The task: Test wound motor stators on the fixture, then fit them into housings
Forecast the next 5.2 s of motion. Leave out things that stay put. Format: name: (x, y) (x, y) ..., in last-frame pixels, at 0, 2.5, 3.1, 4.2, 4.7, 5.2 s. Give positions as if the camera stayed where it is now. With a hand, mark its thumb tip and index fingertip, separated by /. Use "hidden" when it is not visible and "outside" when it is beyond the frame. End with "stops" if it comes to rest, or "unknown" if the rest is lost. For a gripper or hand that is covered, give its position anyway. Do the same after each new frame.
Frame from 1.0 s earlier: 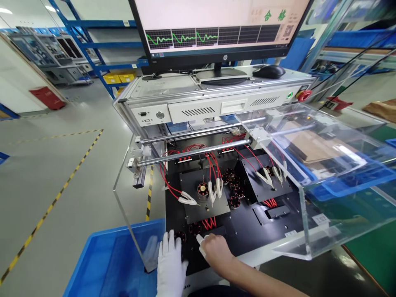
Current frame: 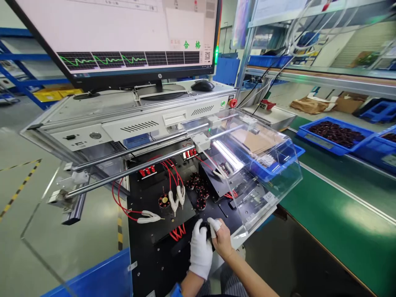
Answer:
copper-wound stator: hidden hidden hidden (224, 167) (268, 186) hidden
copper-wound stator: hidden hidden hidden hidden (232, 197) (221, 169)
white test clip with red leads: (219, 173) (219, 173) (222, 171) (212, 198) stops
white test clip with red leads: (236, 164) (236, 164) (236, 164) (231, 154) (236, 154) (236, 154)
right hand: (215, 229)/(208, 219) (295, 129)/(272, 126) (272, 132)/(256, 132) (232, 158)/(230, 144) (261, 182)/(258, 180) (269, 187)/(263, 181)

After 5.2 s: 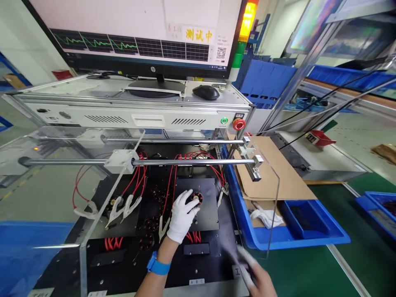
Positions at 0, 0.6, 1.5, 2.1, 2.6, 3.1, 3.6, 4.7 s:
white test clip with red leads: (163, 228) (163, 228) (163, 228) (163, 228) (169, 225) (176, 221) (177, 209) (184, 208)
white test clip with red leads: (220, 196) (211, 199) (197, 209) stops
white test clip with red leads: (225, 189) (225, 191) (225, 193) (212, 201) (221, 199) (218, 200) stops
left hand: (196, 206)/(199, 202) (200, 210)/(203, 207) (197, 208)/(200, 205) (197, 208)/(200, 204) (179, 221)/(178, 211) (173, 208)/(171, 204) (173, 198)/(165, 196) unknown
right hand: (239, 265)/(239, 248) (207, 190)/(209, 189) (219, 196)/(224, 187) (209, 187)/(212, 185) (220, 187)/(229, 182) (196, 214)/(192, 217) (190, 215)/(190, 216) unknown

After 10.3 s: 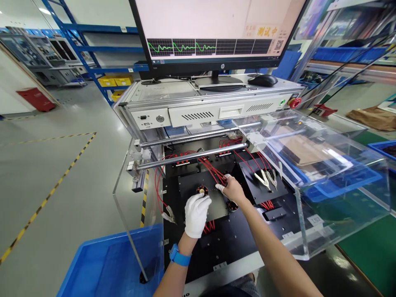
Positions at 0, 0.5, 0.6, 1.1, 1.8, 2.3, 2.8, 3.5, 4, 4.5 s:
clear acrylic sliding cover: (312, 165) (312, 165) (312, 165) (312, 165) (312, 165) (312, 165) (312, 165) (312, 165) (299, 174) (276, 190)
white test clip with red leads: (169, 215) (169, 215) (169, 215) (169, 215) (169, 215) (167, 213) (180, 205) stops
white test clip with red leads: hidden (220, 191) (215, 190) (213, 186) (211, 193) stops
white test clip with red leads: hidden (228, 192) (222, 191) (219, 189) (222, 183) (216, 182) (217, 187) stops
left hand: (207, 202)/(212, 199) (211, 203)/(212, 202) (211, 201)/(213, 201) (211, 200)/(212, 199) (209, 199)/(210, 197) (172, 213)/(167, 212) (180, 197)/(172, 200) (182, 206)/(173, 201) unknown
right hand: (218, 184)/(222, 178) (214, 177)/(215, 177) (211, 173)/(212, 175) (211, 172)/(213, 173) (225, 170)/(224, 173) (211, 185)/(211, 176) (196, 205)/(195, 207) (342, 174)/(358, 162) unknown

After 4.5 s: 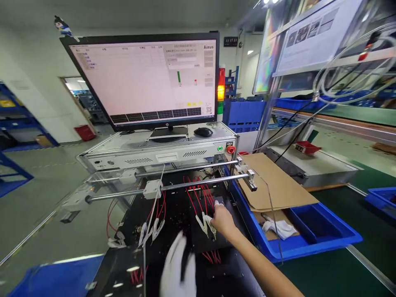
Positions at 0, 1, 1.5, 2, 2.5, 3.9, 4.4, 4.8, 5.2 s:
copper-wound stator: hidden hidden hidden (188, 280) (203, 243) (210, 218) (208, 219) (205, 218) (210, 218)
white test clip with red leads: (202, 224) (196, 232) (173, 250) stops
white test clip with red leads: (212, 224) (236, 216) stops
left hand: (192, 235)/(184, 225) (193, 219)/(186, 214) (181, 266)/(179, 251) (189, 292)/(189, 284) (208, 251)/(206, 246) (208, 221)/(210, 216) (199, 221)/(200, 217) (206, 226)/(200, 210) (215, 222)/(208, 208)
right hand: (210, 214)/(215, 206) (215, 219)/(212, 217) outside unknown

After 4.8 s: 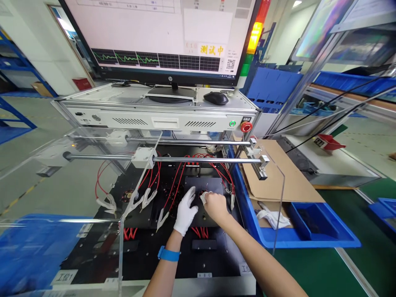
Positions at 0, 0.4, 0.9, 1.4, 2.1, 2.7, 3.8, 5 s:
copper-wound stator: (199, 196) (204, 197) (213, 203) (214, 207) (205, 197) stops
white test clip with red leads: (232, 200) (232, 200) hidden hidden hidden hidden (217, 194) (210, 203)
white test clip with red leads: (234, 196) (234, 196) hidden hidden hidden hidden (220, 196) (226, 199)
left hand: (199, 204)/(195, 188) (209, 202)/(205, 187) (222, 212)/(214, 192) (220, 214)/(213, 195) (207, 202)/(205, 187) (205, 209)/(211, 207) (214, 208)/(212, 208) (173, 221)/(170, 207)
right hand: (205, 198)/(206, 201) (219, 215)/(217, 217) (223, 197)/(212, 202) (223, 201)/(211, 202) (214, 197)/(213, 198) unknown

